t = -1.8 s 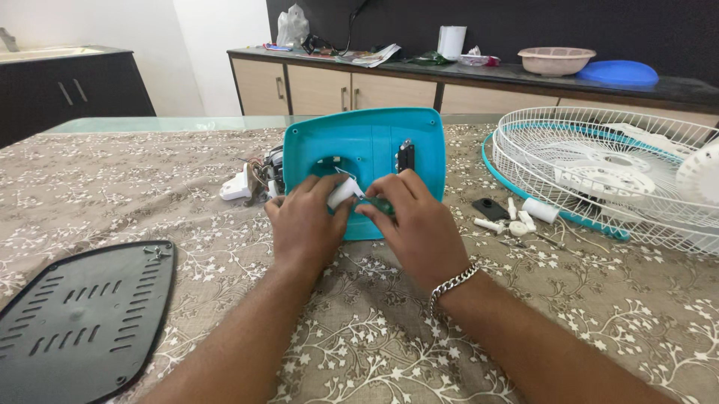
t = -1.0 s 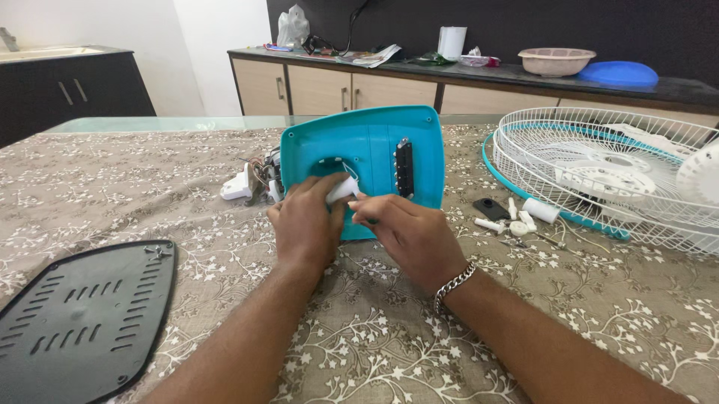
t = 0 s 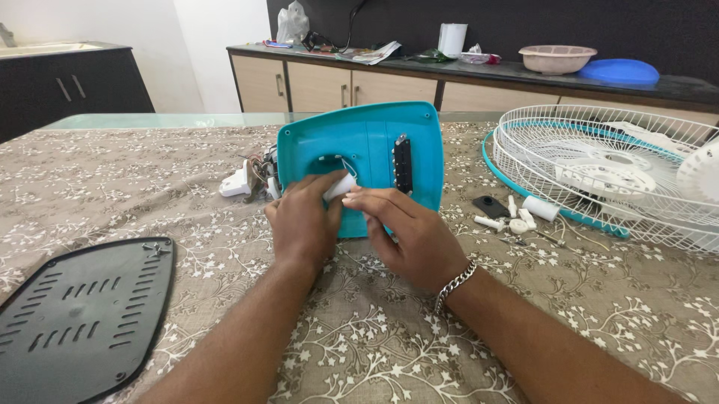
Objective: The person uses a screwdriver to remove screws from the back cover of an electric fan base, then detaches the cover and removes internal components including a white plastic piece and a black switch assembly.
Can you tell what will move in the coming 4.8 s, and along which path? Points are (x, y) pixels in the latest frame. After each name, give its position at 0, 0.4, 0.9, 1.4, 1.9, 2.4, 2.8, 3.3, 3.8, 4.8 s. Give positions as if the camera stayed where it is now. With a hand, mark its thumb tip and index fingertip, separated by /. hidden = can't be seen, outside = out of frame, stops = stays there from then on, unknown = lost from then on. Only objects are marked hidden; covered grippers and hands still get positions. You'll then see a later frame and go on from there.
green-handled screwdriver: hidden hidden (357, 221) (380, 192) (396, 199) (387, 200) (389, 197) (390, 199) (393, 199) (368, 200)
white cylindrical capacitor with wires: (339, 187) (341, 188) (340, 190) (340, 192) (341, 192) (337, 193) (340, 195) (342, 194) (349, 194) (350, 234)
small metal screw: hidden hidden hidden hidden (358, 201) hidden hidden hidden hidden (360, 245)
left hand: (343, 200)/(342, 175) (342, 201)/(343, 175) (343, 203)/(341, 176) (346, 201)/(340, 178) (341, 203)/(342, 179) (337, 203)/(338, 182) (340, 203)/(336, 184) (344, 206)/(349, 178) (351, 204)/(356, 174) (357, 248)/(345, 225)
right hand: (368, 222)/(351, 203) (363, 226)/(354, 206) (359, 235)/(342, 213) (368, 200)/(367, 189) (360, 208)/(371, 197) (353, 206)/(355, 196) (357, 202)/(358, 198) (359, 202)/(360, 197) (360, 199)/(365, 205) (346, 205)/(355, 204)

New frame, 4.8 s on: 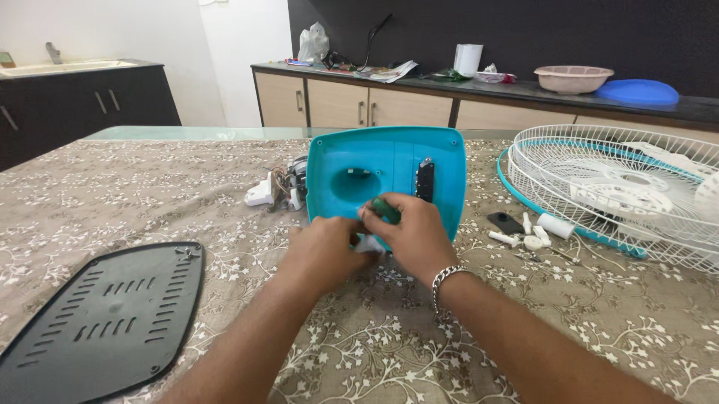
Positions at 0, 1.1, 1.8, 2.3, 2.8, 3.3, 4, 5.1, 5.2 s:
green-handled screwdriver: (384, 210) (366, 207) (417, 220) (425, 224) (381, 240) (480, 237) (478, 137) (441, 169) (439, 169)
white cylindrical capacitor with wires: (366, 242) (363, 260) (363, 260) (363, 260) (365, 271) (466, 268) stops
small metal screw: (375, 254) (177, 290) (189, 290) stops
left hand: (373, 256)/(362, 233) (183, 292)/(183, 285) (220, 226)/(218, 213) (319, 216)/(306, 208) (320, 211)/(306, 197) (325, 206)/(303, 190) (431, 181)/(430, 149) (416, 167)/(417, 159) (417, 168)/(417, 159)
right hand: (364, 214)/(372, 214) (344, 226)/(344, 227) (400, 229)/(411, 232) (406, 234)/(419, 231) (364, 247)/(378, 249) (458, 248)/(475, 255) (468, 133)/(464, 140) (424, 169)/(441, 163) (421, 170)/(438, 163)

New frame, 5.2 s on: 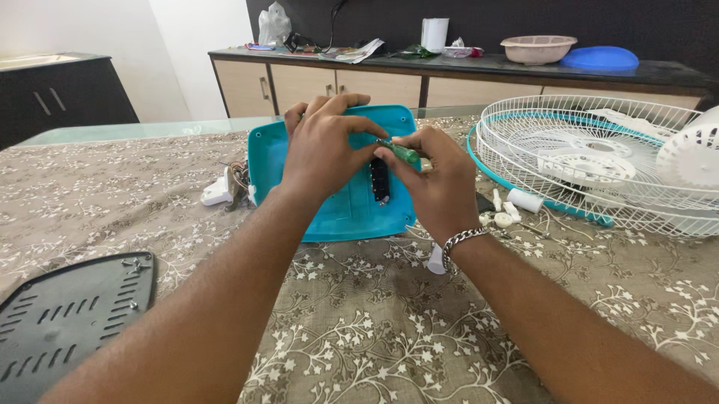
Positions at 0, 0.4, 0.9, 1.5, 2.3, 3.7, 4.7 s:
green-handled screwdriver: (401, 151) (376, 136) (394, 144) (397, 148) (386, 148) (394, 152) (396, 143)
right hand: (381, 154)/(399, 145) (380, 151)/(393, 107) (383, 150)/(389, 136) (390, 156)/(394, 141) (401, 158)/(382, 132) (389, 161)/(387, 132) (399, 157)/(395, 128)

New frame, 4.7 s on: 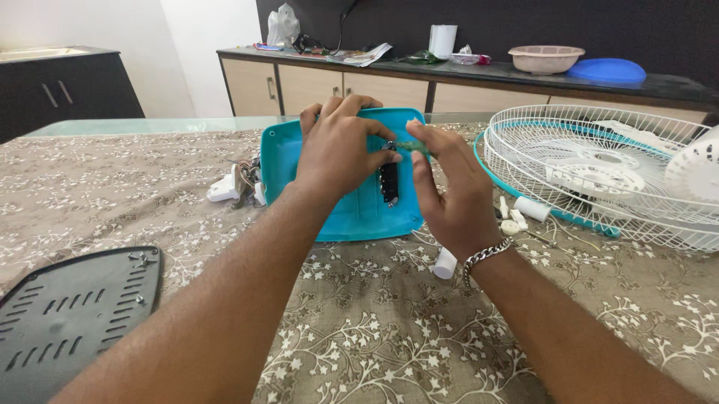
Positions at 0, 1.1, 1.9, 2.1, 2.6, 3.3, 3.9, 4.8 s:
green-handled screwdriver: (412, 147) (450, 151) (436, 159) (431, 164) (422, 182) (420, 194) (418, 195) (463, 153)
small metal screw: hidden hidden (386, 145) (389, 148) (391, 147) (325, 117) (146, 293) (138, 303)
left hand: (394, 163)/(388, 144) (387, 153)/(397, 146) (386, 148)/(395, 148) (387, 154)/(393, 143) (390, 154)/(390, 144) (326, 126)/(316, 120) (144, 293)/(128, 292) (365, 194)/(348, 156)
right hand: (415, 161)/(412, 133) (445, 141)/(464, 121) (423, 164)/(429, 140) (418, 169)/(422, 146) (408, 182)/(410, 163) (402, 190)/(408, 178) (401, 193)/(407, 181) (455, 138)/(453, 150)

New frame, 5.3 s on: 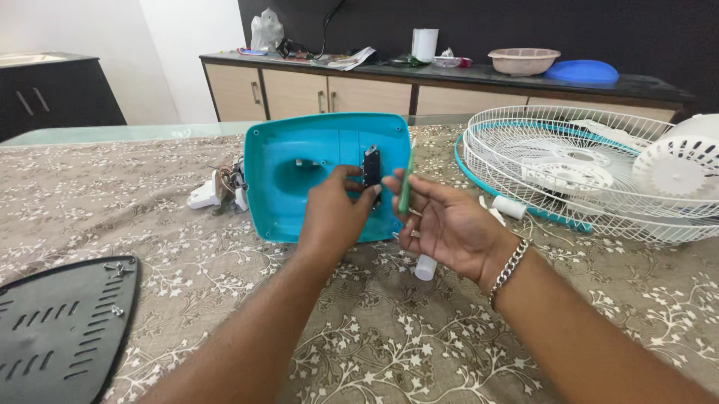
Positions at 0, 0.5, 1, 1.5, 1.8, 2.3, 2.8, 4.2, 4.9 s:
green-handled screwdriver: (406, 189) (401, 225) (394, 239) (390, 241) (392, 238) (395, 234) (404, 227) (390, 212) (395, 240)
right hand: (418, 177)/(400, 179) (401, 214)/(388, 237) (396, 234)/(378, 241) (389, 225)/(377, 240) (395, 221)/(377, 237) (396, 217)/(377, 233) (397, 211)/(384, 221) (391, 212)/(393, 207) (382, 227)/(380, 222)

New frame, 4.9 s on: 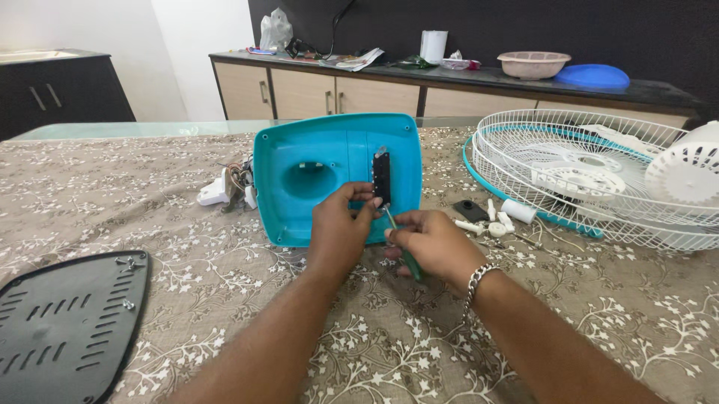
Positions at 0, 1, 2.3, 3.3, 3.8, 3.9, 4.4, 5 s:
green-handled screwdriver: (402, 246) (405, 242) (401, 219) (408, 243) (408, 241) (409, 243) (409, 244) (398, 218)
right hand: (390, 233)/(388, 228) (402, 222)/(381, 231) (394, 222)/(393, 222) (395, 216)/(384, 231) (396, 217)/(386, 226) (395, 217)/(386, 225) (389, 222)/(398, 217) (396, 227)/(401, 214)

